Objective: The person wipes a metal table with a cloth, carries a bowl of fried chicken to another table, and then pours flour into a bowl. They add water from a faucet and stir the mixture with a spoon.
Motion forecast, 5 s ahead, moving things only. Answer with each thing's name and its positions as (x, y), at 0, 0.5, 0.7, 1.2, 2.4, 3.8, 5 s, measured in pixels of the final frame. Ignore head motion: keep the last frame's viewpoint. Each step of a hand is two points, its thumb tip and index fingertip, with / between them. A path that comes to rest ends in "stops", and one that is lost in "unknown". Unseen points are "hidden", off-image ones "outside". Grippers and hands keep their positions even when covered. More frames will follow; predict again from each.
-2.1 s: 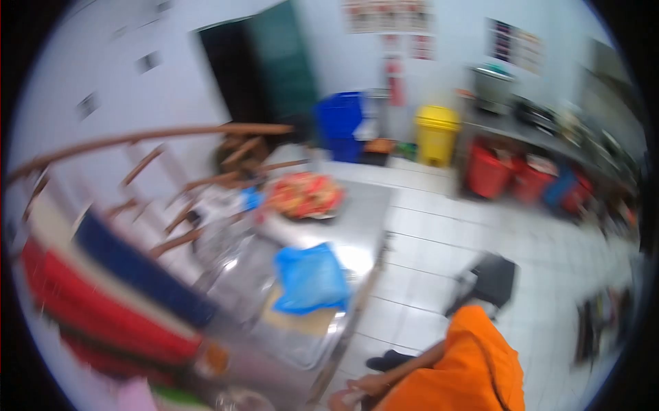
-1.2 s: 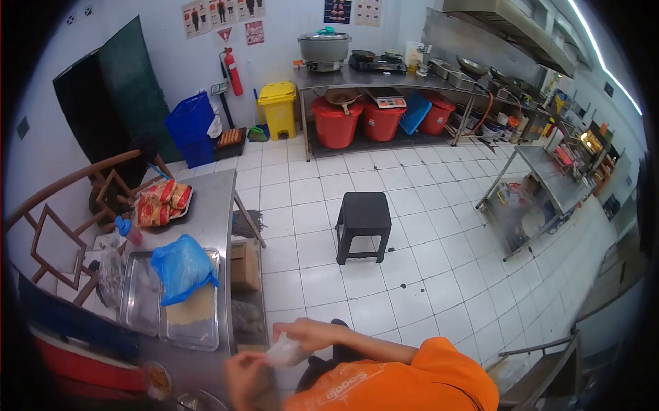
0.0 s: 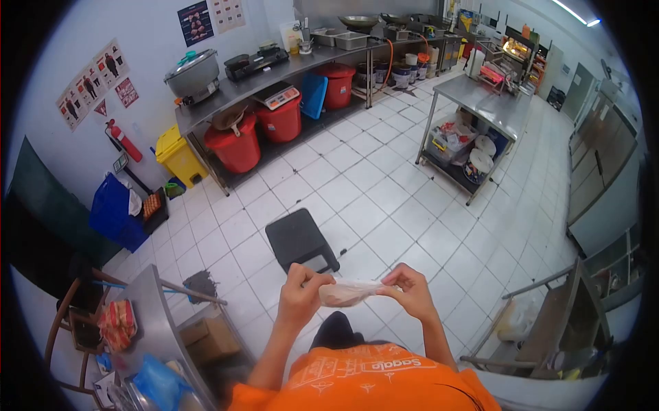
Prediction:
clear plastic bag of flour: (348, 294) (365, 141) (370, 104) (355, 56) (309, 43) stops
large white-handled knife: hidden (306, 23) (306, 23) (306, 23) (306, 23) (327, 2) (319, 49)
left hand: (320, 285)/(330, 278) (347, 132)/(353, 126) (353, 102)/(355, 96) (338, 58)/(341, 56) (300, 44)/(301, 43) (296, 43)/(297, 44) (302, 41)/(302, 42)
right hand: (378, 289)/(384, 284) (395, 133)/(401, 128) (393, 100)/(400, 97) (361, 51)/(364, 48) (309, 23)/(307, 21) (328, 7)/(329, 5) (324, 43)/(324, 41)

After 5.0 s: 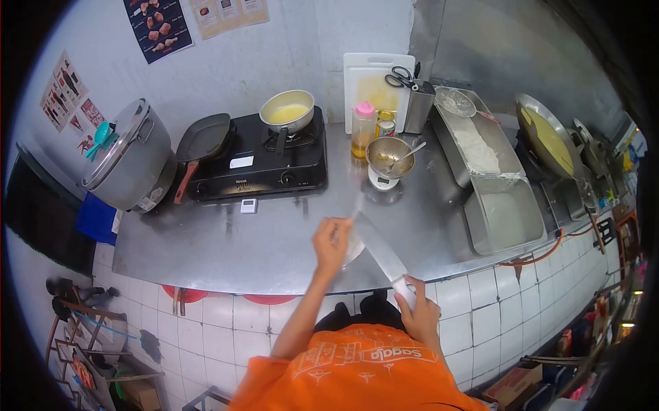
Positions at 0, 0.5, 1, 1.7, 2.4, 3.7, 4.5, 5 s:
clear plastic bag of flour: (350, 245) (355, 237) (357, 235) (360, 238) (255, 375) hidden hidden hidden
large white-handled knife: (389, 262) (529, 211) (473, 99) (427, 59) hidden hidden hidden hidden
left hand: (345, 218)/(344, 217) (328, 214)/(327, 220) (323, 222)/(324, 228) (326, 237)/(328, 245) outside unknown
right hand: (399, 294)/(412, 274) (517, 239)/(534, 232) (491, 104)/(490, 85) (431, 41)/(423, 22) (256, 332)/(254, 329) unknown

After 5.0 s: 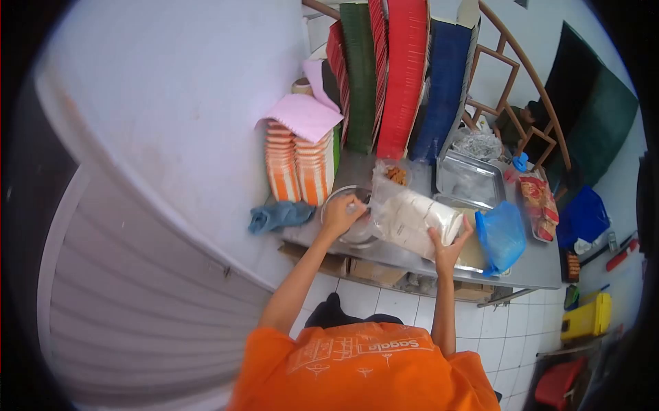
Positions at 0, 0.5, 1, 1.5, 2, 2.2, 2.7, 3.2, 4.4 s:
clear plastic bag of flour: (412, 218) (395, 201) (395, 193) (396, 190) (405, 196) (409, 203) (416, 205) (410, 194) (411, 194)
left hand: (366, 206)/(359, 203) (361, 207)/(355, 204) (361, 203)/(355, 200) (361, 203)/(355, 200) (363, 196)/(357, 194) (372, 188)/(366, 186) (406, 166)/(397, 161) (392, 157)/(384, 156) (374, 179)/(367, 180)
right hand: (432, 228)/(463, 213) (396, 195)/(420, 169) (394, 186)/(413, 159) (396, 182)/(414, 155) (416, 192)/(440, 173) (432, 209)/(457, 199) (438, 229)/(440, 226) (433, 217)/(440, 216) (431, 194)/(449, 185)

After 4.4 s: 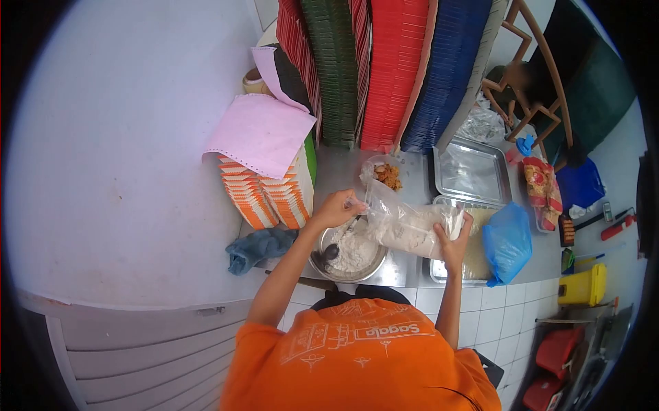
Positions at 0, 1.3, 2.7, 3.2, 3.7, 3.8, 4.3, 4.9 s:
clear plastic bag of flour: (412, 223) (328, 163) hidden hidden hidden hidden hidden hidden
steel mixing bowl: (348, 248) (348, 248) outside outside outside outside hidden hidden
black spoon: (342, 236) (342, 236) (252, 390) outside outside outside hidden hidden
left hand: (364, 205)/(355, 203) (317, 128)/(307, 127) outside outside outside outside unknown
right hand: (436, 223)/(458, 208) (345, 158)/(346, 162) (234, 398)/(226, 388) outside unknown

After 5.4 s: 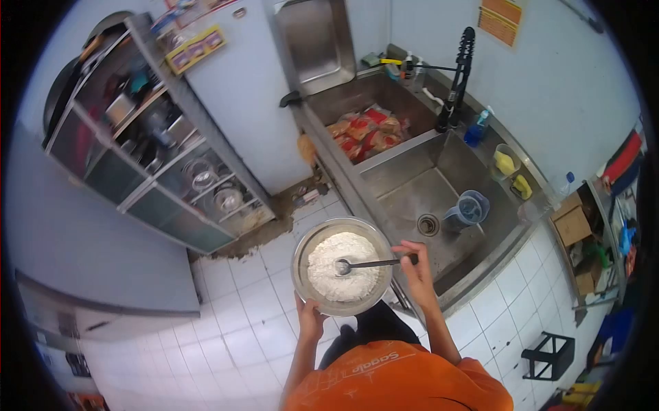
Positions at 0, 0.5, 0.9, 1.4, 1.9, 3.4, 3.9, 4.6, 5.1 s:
steel mixing bowl: (342, 266) (401, 197) (415, 180) (426, 163) (437, 151) (444, 160) (445, 153) (431, 146) (427, 157)
black spoon: (375, 264) (428, 207) (432, 191) (438, 174) (447, 156) (443, 153) (448, 160) (429, 151) (441, 161)
left hand: (317, 299)/(306, 280) (370, 208)/(364, 197) (388, 179)/(384, 172) (401, 155)/(402, 152) (413, 146)/(412, 140) (419, 156)/(414, 148) (422, 153)/(420, 146) (412, 146)/(400, 138) (408, 158)/(397, 151)
right hand: (404, 255)/(404, 242) (465, 165)/(455, 165) (467, 117)/(462, 118) (461, 127)/(461, 127) (449, 164)/(458, 158) (447, 157)/(448, 159) (452, 162)/(452, 163) (437, 156)/(437, 158) (443, 164)/(443, 166)

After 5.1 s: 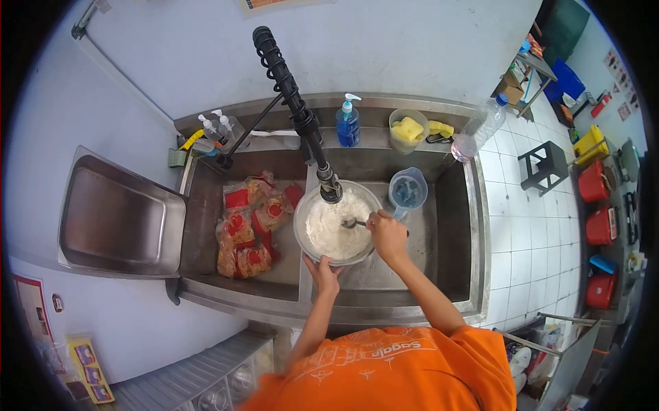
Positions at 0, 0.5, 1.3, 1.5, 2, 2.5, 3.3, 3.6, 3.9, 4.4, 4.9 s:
steel mixing bowl: (338, 223) (364, 211) (326, 219) (328, 223) (363, 242) (389, 264) (390, 269) (394, 271) (391, 266) (385, 261) (384, 264)
black spoon: (361, 223) (358, 217) (340, 225) (361, 227) (385, 244) (423, 260) (410, 292) (409, 276) (404, 293) (401, 275) (397, 290)
left hand: (330, 255)/(306, 246) (341, 242)/(325, 225) (319, 251)/(295, 246) (322, 257)/(298, 250) (343, 276)/(326, 260) (354, 289)/(343, 266) (358, 293)/(348, 270) (360, 296)/(351, 274) (356, 291)/(346, 267) (354, 290)/(340, 264) (352, 290)/(339, 266)
right hand: (367, 225)/(368, 227) (372, 217)/(373, 219) (353, 226)/(354, 227) (370, 225)/(371, 226) (397, 244)/(397, 245) (439, 260)/(437, 259) (422, 294)/(423, 294) (418, 279)/(418, 280) (415, 291)/(415, 291) (410, 282)/(410, 281) (414, 287)/(414, 285)

